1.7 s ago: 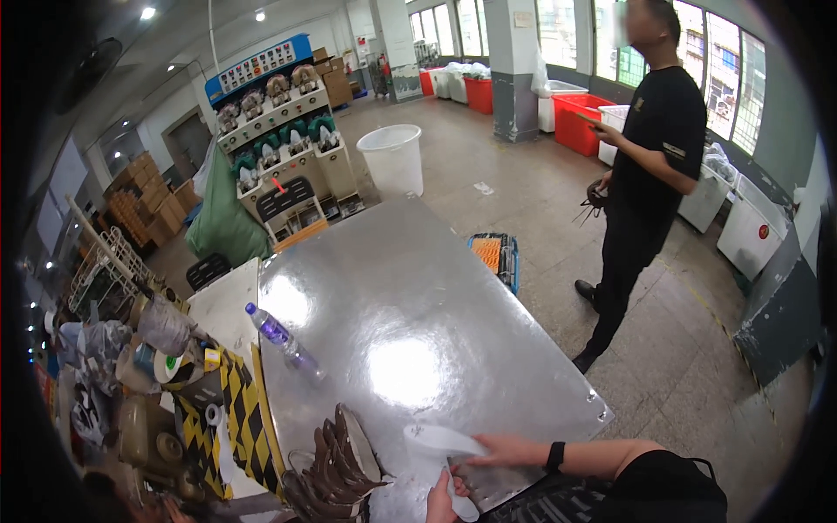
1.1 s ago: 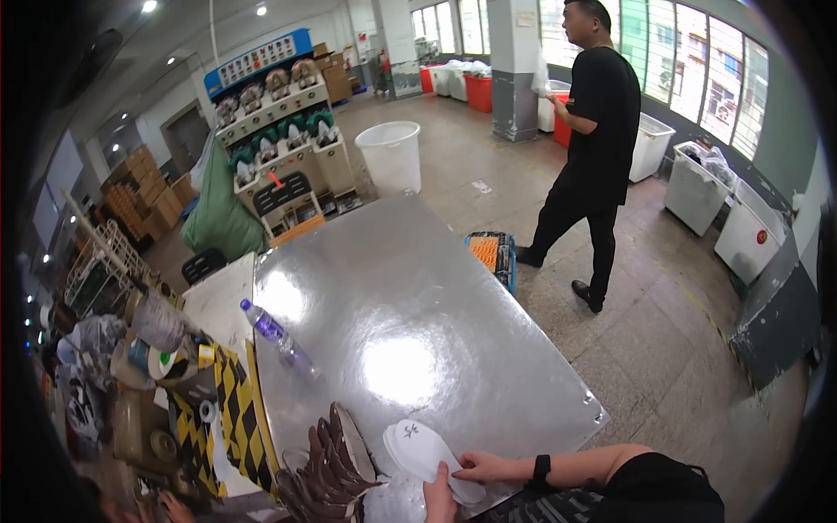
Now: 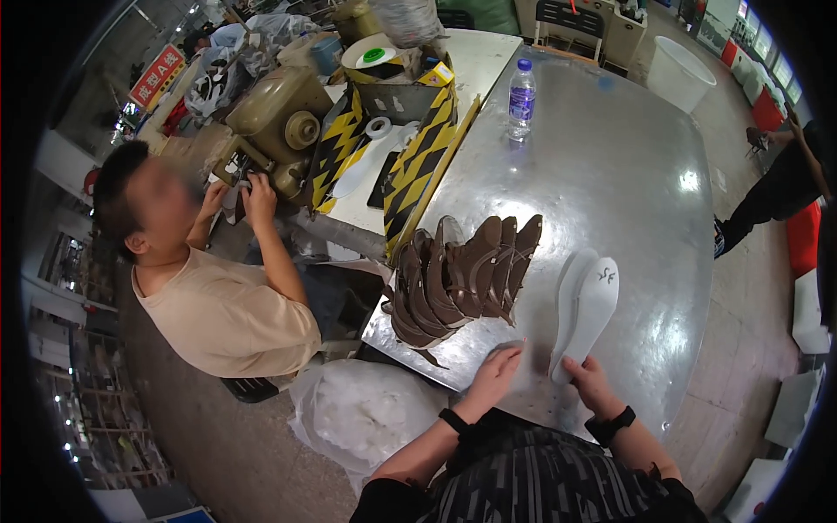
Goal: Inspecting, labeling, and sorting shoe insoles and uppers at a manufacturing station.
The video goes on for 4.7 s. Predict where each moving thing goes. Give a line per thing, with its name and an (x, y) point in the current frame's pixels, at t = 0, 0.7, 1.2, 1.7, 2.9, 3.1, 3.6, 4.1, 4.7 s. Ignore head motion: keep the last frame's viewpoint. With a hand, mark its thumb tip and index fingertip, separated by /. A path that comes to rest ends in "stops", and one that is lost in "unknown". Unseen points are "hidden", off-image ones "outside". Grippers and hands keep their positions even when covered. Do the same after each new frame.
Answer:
stack of white insoles: (587, 311) (578, 264) (581, 265) (580, 264) (564, 261) (564, 262) (560, 259) (570, 265) (562, 263)
left hand: (517, 359)/(518, 348) (498, 361)/(503, 333) (502, 365)/(507, 335) (501, 365)/(504, 334) (483, 363)/(487, 338) (481, 364)/(485, 339) (480, 366)/(484, 341) (494, 362)/(499, 335) (494, 362)/(499, 334)
right hand: (565, 360)/(558, 355) (565, 290)/(562, 290) (572, 293)/(568, 291) (571, 290)/(569, 288) (546, 294)/(543, 297) (545, 295)/(544, 295) (547, 291)/(542, 296) (559, 294)/(556, 292) unknown

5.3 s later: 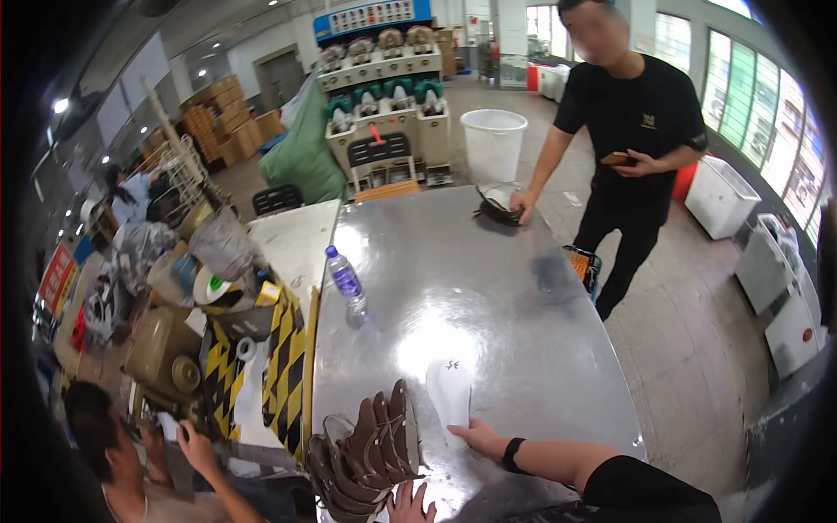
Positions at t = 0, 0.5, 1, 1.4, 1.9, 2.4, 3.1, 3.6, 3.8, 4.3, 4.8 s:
stack of white insoles: (450, 394) (455, 391) (456, 390) (456, 388) (456, 389) (455, 388) (456, 389) (460, 389) (457, 393) (460, 391) (441, 425)
right hand: (452, 428)/(454, 428) (453, 423)/(453, 425) (454, 423)/(456, 425) (454, 424)/(456, 425) (453, 424)/(455, 425) (452, 424)/(454, 424) (454, 423)/(456, 425) (457, 419)/(458, 422) (456, 422)/(457, 425) (463, 417)/(460, 417) (439, 452)/(440, 447)

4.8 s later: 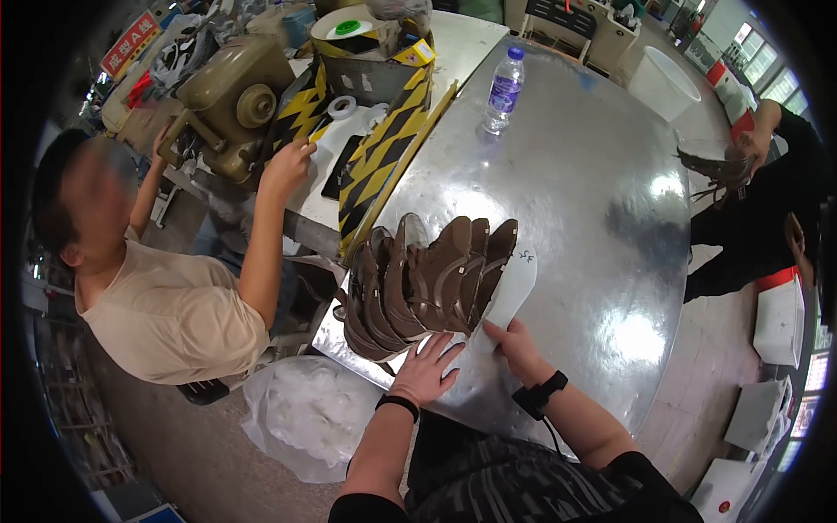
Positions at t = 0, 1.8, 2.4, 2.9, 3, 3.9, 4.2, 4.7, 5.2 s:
small bunch of brown shoe uppers: (717, 169) (564, 272) (480, 244) (487, 244) stops
right hand: (487, 321)/(485, 315) (546, 292)/(557, 291) (472, 286)/(489, 261) (527, 325)/(534, 302) (521, 335)/(525, 311) (519, 335)/(524, 311) stops

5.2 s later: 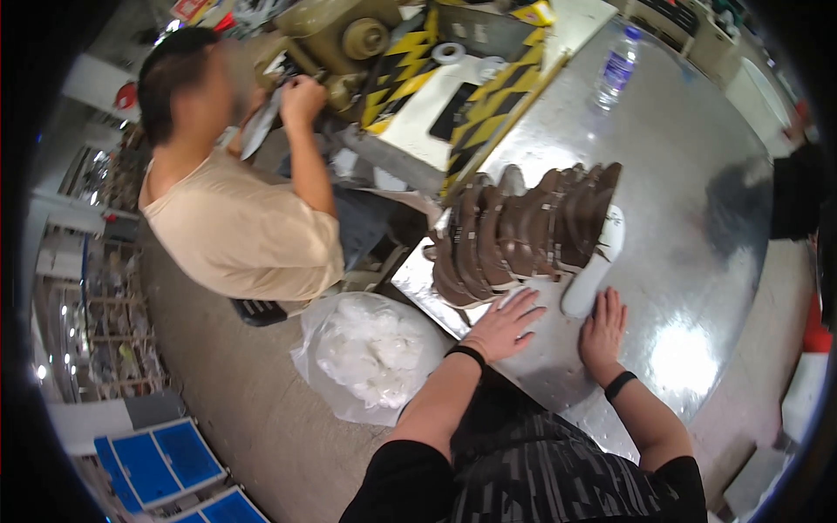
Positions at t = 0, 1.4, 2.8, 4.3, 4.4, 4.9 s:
small bunch of brown shoe uppers: (588, 213) (599, 220) (603, 232) (609, 230) (614, 231) (605, 231)
large nested stack of brown shoe uppers: (497, 239) (497, 239) (497, 239) (514, 231) (519, 235) (513, 228)
left hand: (530, 335)/(544, 308) (489, 337)/(501, 323) (466, 266)/(463, 246) (476, 293)/(488, 266) (479, 294)/(491, 267) (467, 285)/(469, 251)
right hand: (593, 319)/(603, 294) (577, 260)/(575, 252) (572, 268)/(573, 254) (571, 271)/(574, 253) (574, 273)/(578, 253) (593, 265)/(586, 258)

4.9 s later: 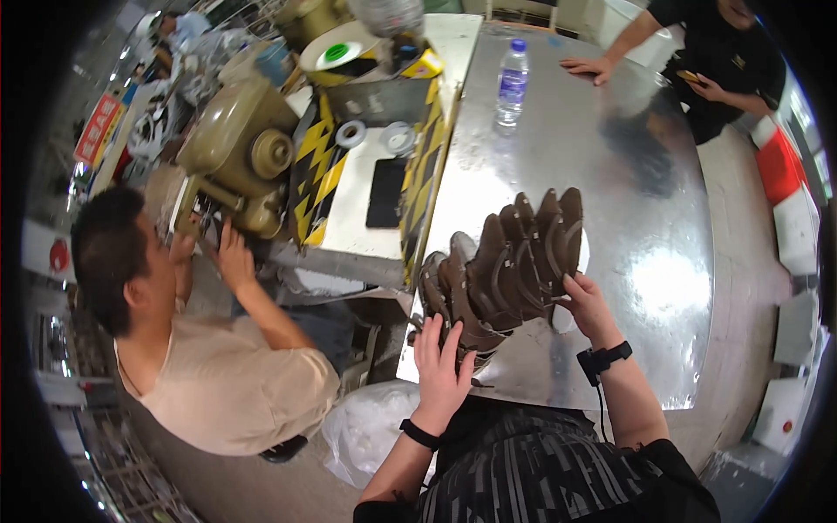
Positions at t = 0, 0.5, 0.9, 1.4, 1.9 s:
left hand: (469, 353)/(458, 326) (524, 310)/(521, 273) (518, 307)/(504, 278) (528, 330)/(529, 299) (553, 355)/(563, 334)
right hand: (565, 278)/(556, 274) (571, 281)/(560, 275) (551, 283)/(543, 279) (592, 303)/(591, 292) (554, 263)/(568, 245)

